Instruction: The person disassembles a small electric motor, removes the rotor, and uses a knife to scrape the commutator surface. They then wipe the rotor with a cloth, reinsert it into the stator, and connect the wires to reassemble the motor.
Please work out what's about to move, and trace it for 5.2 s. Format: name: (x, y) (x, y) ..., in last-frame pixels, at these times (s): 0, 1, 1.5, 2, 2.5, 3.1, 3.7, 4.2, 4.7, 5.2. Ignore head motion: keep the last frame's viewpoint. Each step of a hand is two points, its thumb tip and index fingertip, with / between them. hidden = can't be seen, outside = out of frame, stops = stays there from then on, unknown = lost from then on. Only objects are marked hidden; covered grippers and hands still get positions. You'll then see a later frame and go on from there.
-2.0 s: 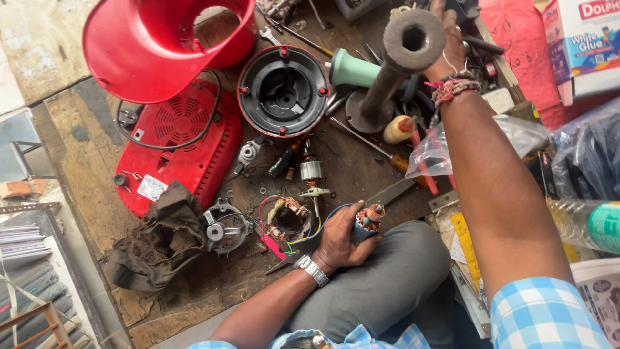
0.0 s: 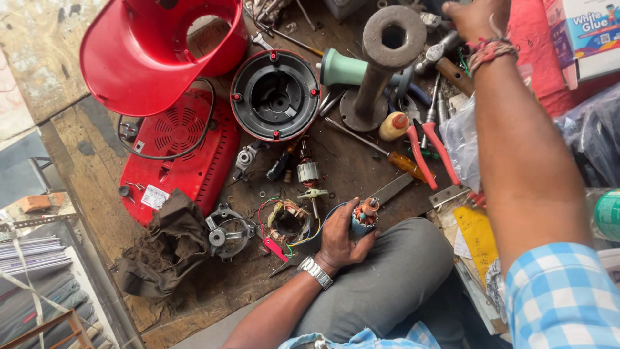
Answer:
blue motor rotor with copper commutator and white fan: (362, 220) (361, 219) (361, 219) (351, 211) (287, 215) (294, 221) (293, 229) (292, 225) stops
small piece of sandpaper: hidden hidden hidden (393, 125) (344, 176) (325, 209) (332, 208) (349, 183) (344, 193) (333, 208)
left hand: (376, 231)/(357, 198) (375, 232)/(355, 198) (373, 231)/(354, 198) (364, 225)/(346, 194) (291, 229)/(289, 197) (286, 231)/(296, 203) (295, 243)/(294, 217) stops

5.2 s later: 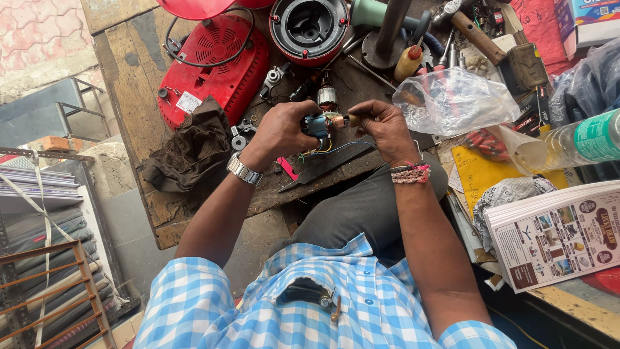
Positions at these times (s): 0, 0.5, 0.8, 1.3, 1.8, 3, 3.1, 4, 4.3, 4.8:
blue motor rotor with copper commutator and white fan: (317, 125) (313, 128) (314, 127) (318, 124) (320, 127) (324, 125) (323, 118) (330, 121) (330, 123) (322, 125)
left hand: (317, 141)/(318, 115) (312, 144)/(315, 118) (311, 144)/(315, 117) (312, 146)/(317, 114) (312, 140)/(320, 108) (317, 136)/(322, 114) (315, 134)/(318, 110) (326, 136)/(325, 108) (323, 133)/(327, 98) (322, 141)/(321, 111)
right hand: (355, 118)/(352, 111) (348, 130)/(348, 123) (344, 130)/(343, 123) (352, 127)/(350, 121) (354, 121)/(351, 119) (358, 118)/(354, 116) (358, 118)/(356, 115) (361, 114)/(357, 114) (366, 112)/(362, 111) (362, 114)/(358, 112)

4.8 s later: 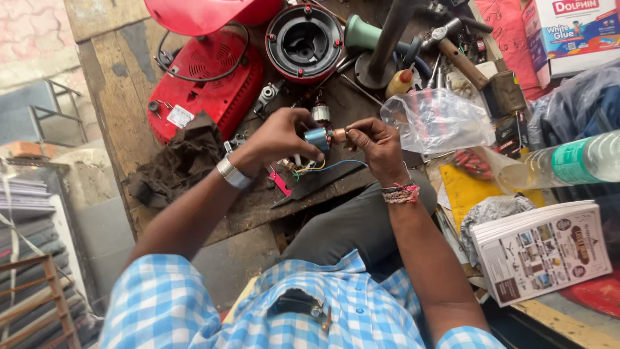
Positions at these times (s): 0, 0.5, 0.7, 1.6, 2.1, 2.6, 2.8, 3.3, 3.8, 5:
blue motor rotor with copper commutator and white fan: (316, 140) (320, 131) (314, 135) (318, 135) (315, 130) (317, 135) (315, 144) (325, 135) (312, 139) (325, 126)
left hand: (316, 155)/(314, 126) (306, 150)/(318, 124) (313, 155)/(316, 126) (321, 156)/(317, 132) (313, 146)/(316, 121) (315, 155)/(321, 127) (313, 158)/(315, 131) (323, 154)/(323, 127) (310, 141)/(313, 140) (310, 129)/(310, 113)
right hand: (352, 130)/(349, 128) (350, 129)/(345, 128) (347, 128)/(343, 127) (350, 129)/(347, 127) (351, 126)/(347, 125) (348, 130)/(346, 129) (347, 135)/(346, 132) (354, 126)/(350, 126) (359, 124)/(359, 117) (361, 124)/(358, 123)

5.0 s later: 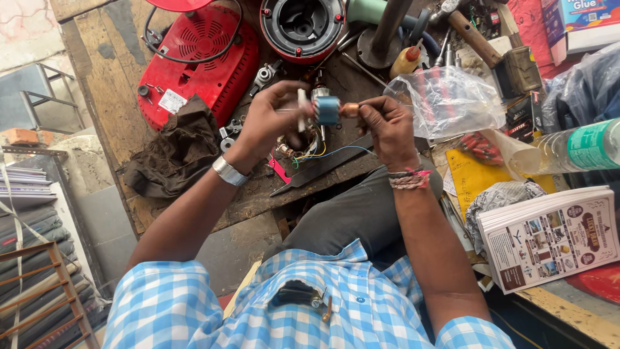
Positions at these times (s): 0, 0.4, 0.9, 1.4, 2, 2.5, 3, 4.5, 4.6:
blue motor rotor with copper commutator and white fan: (326, 111) (326, 110) (335, 118) (325, 106) (332, 114) (323, 110) (330, 116) (315, 119) (314, 119)
small piece of sandpaper: (362, 111) (361, 110) (366, 109) (361, 105) (367, 115) (359, 107) (360, 107) (366, 96) (366, 95)
left hand: (310, 114)/(310, 96) (311, 112)/(308, 90) (314, 132)/(308, 110) (314, 107)/(297, 74) (309, 105)/(296, 75) (303, 96)/(300, 95) (318, 143)/(304, 96) (297, 118)/(273, 84) (297, 117)/(274, 85)

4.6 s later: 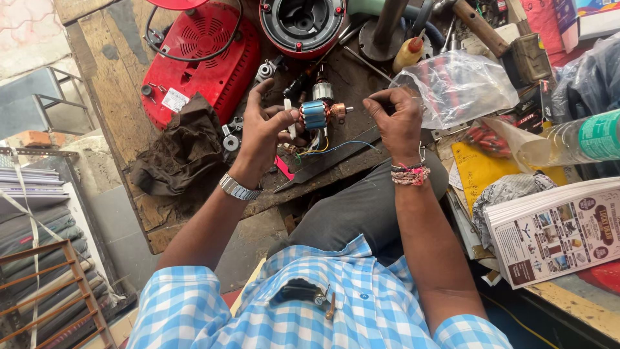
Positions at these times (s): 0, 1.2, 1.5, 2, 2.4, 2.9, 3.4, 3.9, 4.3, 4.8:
blue motor rotor with copper commutator and white fan: (313, 114) (317, 115) (349, 73) (361, 94) (370, 87) (363, 95) (346, 99) (358, 106) (357, 106) (351, 93)
small piece of sandpaper: (365, 89) (358, 78) hidden hidden hidden hidden hidden hidden hidden hidden
narrow metal motor bearing bracket: (265, 71) (265, 71) (265, 71) (265, 71) (265, 71) (259, 56) (329, 54) (340, 67) (341, 68) (330, 57)
left hand: (294, 113)/(271, 81) (297, 114)/(283, 84) (334, 97)/(322, 74) (371, 143)/(354, 112) (263, 95)/(245, 74) (264, 66)/(259, 52) (321, 65)/(325, 48) (332, 84)/(335, 57) (333, 85)/(339, 58) (323, 71)/(324, 45)
right hand: (368, 102)/(370, 98) (371, 105)/(362, 100) (355, 121)/(349, 83) (367, 115)/(362, 90) (371, 115)/(374, 85) (361, 120)/(369, 78) (348, 124)/(352, 87) (379, 105)/(350, 100) (382, 96)/(350, 100) (387, 98)/(348, 97)

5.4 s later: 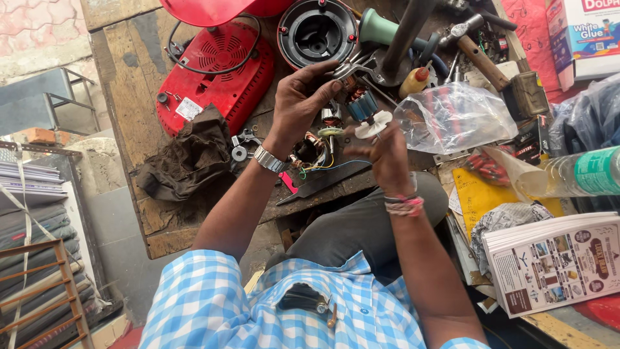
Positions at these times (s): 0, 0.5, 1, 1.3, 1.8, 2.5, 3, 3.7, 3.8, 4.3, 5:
blue motor rotor with copper commutator and white fan: (362, 106) (366, 109) (360, 102) (360, 105) (359, 110) (385, 100) (399, 96) stops
narrow metal motor bearing bracket: (346, 69) (351, 71) (342, 67) (343, 69) (341, 77) (270, 89) (275, 97) (310, 147) (310, 147) (315, 148) (317, 153)
left hand: (336, 85)/(337, 60) (342, 88)/(345, 63) (332, 84)/(333, 60) (333, 86)/(332, 62) (333, 91)/(334, 69) (270, 101)/(263, 85) (275, 111)/(262, 94) (293, 137)/(309, 126) (294, 131)/(309, 125) (294, 137)/(313, 133) (300, 145)/(322, 127)
right hand: (375, 133)/(371, 107) (403, 123)/(367, 119) (372, 130)/(387, 104) (393, 124)/(365, 116) (383, 123)/(369, 112) (404, 117)/(393, 98) (419, 113)/(399, 100) (417, 115)/(399, 104) stops

